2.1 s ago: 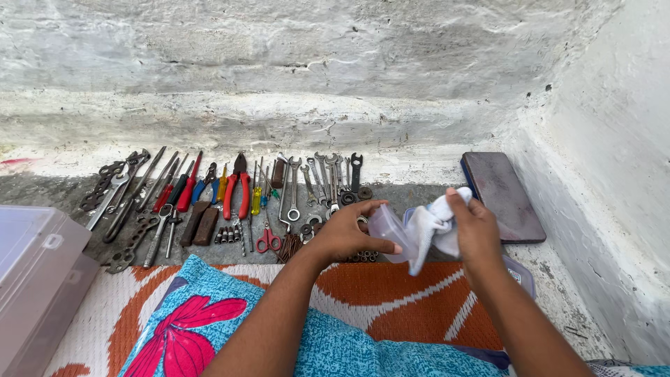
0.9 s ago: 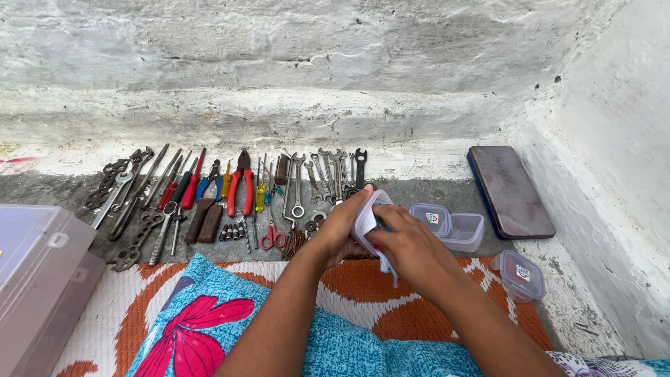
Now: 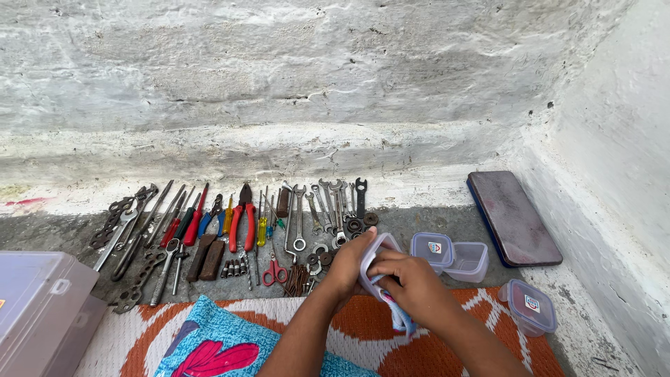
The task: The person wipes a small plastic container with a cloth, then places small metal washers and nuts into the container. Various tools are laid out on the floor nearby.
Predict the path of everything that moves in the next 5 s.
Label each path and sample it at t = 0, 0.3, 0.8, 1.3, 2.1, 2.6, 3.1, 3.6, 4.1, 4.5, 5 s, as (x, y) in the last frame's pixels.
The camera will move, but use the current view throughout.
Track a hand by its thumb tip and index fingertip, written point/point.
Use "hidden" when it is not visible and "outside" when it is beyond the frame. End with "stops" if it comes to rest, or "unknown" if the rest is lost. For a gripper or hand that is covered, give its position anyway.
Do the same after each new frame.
small clear plastic container: (379, 264) (382, 261) (373, 246) (370, 231) (430, 235) (429, 242) (403, 229) (417, 238) (432, 248) (403, 226) (381, 243)
white and blue floral cloth: (396, 307) (386, 271) (411, 274) (443, 274) (441, 276) (433, 266) (424, 227) (400, 228) (440, 291) (410, 273) (403, 269)
left hand: (374, 231)/(393, 250) (372, 226)/(392, 245) (366, 221)/(374, 227) (361, 215)/(357, 219) (407, 218)/(420, 231) (422, 231)/(423, 258) (396, 206)/(411, 229) (367, 207)/(385, 223) (415, 223)/(425, 238) (402, 208)/(385, 215) (364, 212)/(383, 223)
right hand: (378, 284)/(370, 275) (400, 274)/(383, 248) (425, 240)/(413, 235) (443, 231)/(455, 242) (482, 212)/(454, 215) (458, 209)/(444, 199) (429, 222)/(417, 200) (389, 238)/(382, 209) (469, 209)/(452, 212) (443, 207)/(433, 211) (407, 230)/(400, 229)

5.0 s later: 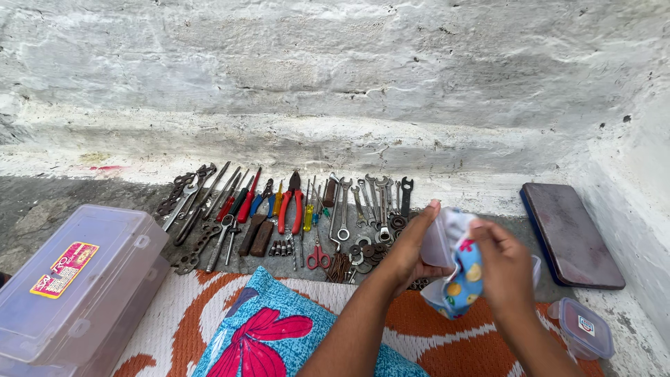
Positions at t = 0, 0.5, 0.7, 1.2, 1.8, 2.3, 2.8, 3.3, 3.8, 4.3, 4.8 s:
small clear plastic container: (442, 239) (435, 254) (423, 242) (419, 252) (419, 252) (407, 235) (414, 254) (406, 231) (426, 249) (423, 247) (423, 225)
white and blue floral cloth: (461, 267) (453, 312) (427, 295) (433, 296) (428, 296) (420, 269) (421, 277) (428, 278) (450, 237) (452, 282) (481, 243)
left hand: (430, 206)/(443, 221) (434, 216)/(444, 251) (408, 209)/(430, 236) (407, 218)/(424, 238) (410, 220)/(430, 243) (385, 207)/(409, 228) (401, 223)/(419, 248) (379, 203)/(394, 215) (422, 216)/(431, 243) (424, 206)/(425, 216) (421, 227)/(420, 217)
right hand: (471, 229)/(461, 228) (437, 256)/(434, 251) (416, 256)/(410, 251) (425, 274)/(411, 256) (428, 247)/(428, 239) (442, 273)/(409, 243) (431, 289)/(418, 262) (439, 258)/(437, 236) (446, 269)/(427, 258) (442, 245)/(432, 240) (468, 226)/(466, 221)

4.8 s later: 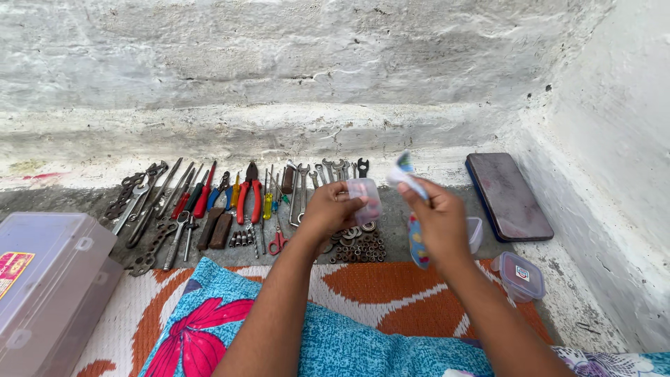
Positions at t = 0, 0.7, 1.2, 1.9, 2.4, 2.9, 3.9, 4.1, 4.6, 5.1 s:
small clear plastic container: (363, 200) (344, 228) (329, 309) (378, 207) (383, 200) (376, 194) (348, 216) (349, 197) (362, 196) (374, 196)
white and blue floral cloth: (412, 209) (369, 251) (386, 241) (383, 222) (385, 200) (413, 240) (397, 208) (400, 228) (361, 236) (398, 173)
left hand: (361, 201)/(361, 193) (336, 235)/(341, 226) (310, 319)/(318, 307) (381, 209)/(386, 201) (387, 206)/(392, 201) (371, 195)/(376, 191) (361, 195)/(341, 178) (354, 191)/(343, 172) (369, 206)/(358, 175) (370, 205)/(362, 172)
right hand: (399, 195)/(399, 191) (352, 212)/(363, 224) (408, 201)/(401, 214) (385, 184)/(386, 172) (400, 179)/(389, 176) (440, 169)/(419, 174) (422, 169)/(407, 174) (453, 167)/(435, 170) (365, 188)/(359, 174) (363, 193)/(368, 175)

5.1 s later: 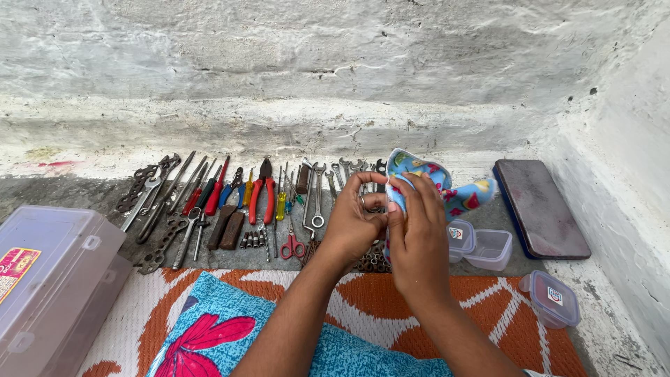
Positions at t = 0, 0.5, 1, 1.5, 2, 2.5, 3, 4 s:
small clear plastic container: (400, 206) (414, 207) (424, 199) (418, 216) (384, 201) (356, 209) (357, 202) (365, 205)
white and blue floral cloth: (434, 186) (419, 250) (412, 264) (419, 265) (386, 257) (353, 275) (354, 269) (383, 240)
left hand: (395, 216)/(387, 180) (397, 219)/(393, 187) (409, 230)/(400, 202) (387, 213)/(387, 208) (389, 193)/(387, 206) (342, 174)/(367, 197) (340, 174)/(364, 194) (346, 174)/(361, 185)
right hand: (394, 208)/(399, 186) (449, 191)/(429, 187) (452, 192)/(430, 175) (463, 193)/(442, 202) (408, 198)/(384, 213) (350, 253)/(362, 229) (349, 255)/(358, 214) (406, 193)/(395, 208)

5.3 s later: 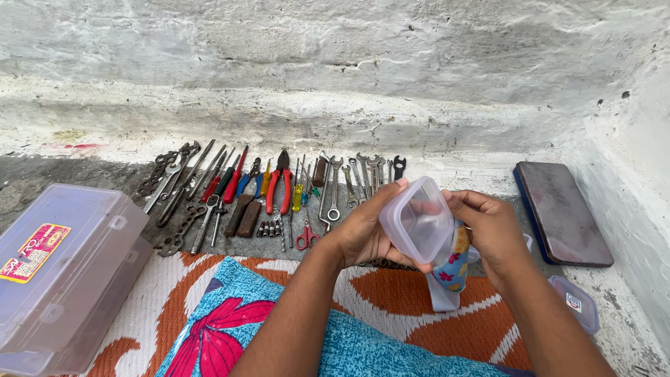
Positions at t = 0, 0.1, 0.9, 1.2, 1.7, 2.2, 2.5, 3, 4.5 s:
small clear plastic container: (417, 221) (418, 221) (396, 195) (399, 199) (381, 181) (378, 176) (388, 191) (382, 214) (373, 219)
white and blue floral cloth: (450, 267) (449, 257) (413, 252) (420, 254) (417, 230) (422, 246) (471, 233) (397, 231) (374, 236)
left hand: (397, 175)/(440, 209) (398, 177)/(434, 203) (375, 157)/(403, 176) (376, 157)/(411, 183) (353, 148)/(401, 168) (348, 146)/(396, 163) (362, 162)/(401, 174) (378, 186)/(402, 205) (358, 190)/(382, 206)
right hand: (448, 198)/(437, 199) (471, 190)/(461, 202) (449, 196)/(445, 201) (433, 205)/(428, 205) (455, 223)/(450, 229) (410, 232)/(419, 239) (532, 162)/(498, 176) (388, 219)/(395, 205) (374, 247)/(368, 241)

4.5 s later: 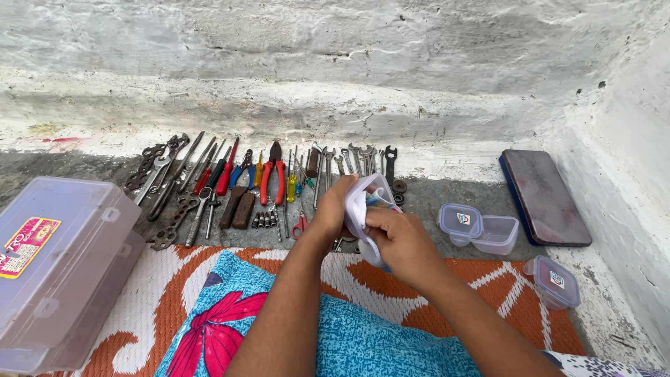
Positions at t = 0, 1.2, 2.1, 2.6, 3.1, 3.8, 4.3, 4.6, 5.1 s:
small clear plastic container: (365, 206) (368, 205) (365, 204) (371, 199) (387, 188) (388, 187) (382, 183) (383, 190) hidden
white and blue floral cloth: (368, 222) (379, 257) (387, 199) (389, 192) (414, 243) (425, 167) (412, 194) (404, 206) (388, 213)
left hand: (350, 178)/(373, 194) (353, 177)/(376, 193) (351, 177)/(375, 199) (360, 172)/(377, 194) (362, 164)/(374, 171) (387, 191)/(389, 182) (378, 189)/(378, 179) (384, 191)/(384, 182) (375, 191)/(377, 183)
right hand: (369, 232)/(362, 227) (382, 232)/(362, 222) (392, 240)/(373, 222) (384, 232)/(373, 202) (407, 208)/(404, 197) (399, 187)/(408, 160) (404, 183)/(409, 167) (400, 186)/(404, 170) (385, 193)/(391, 168)

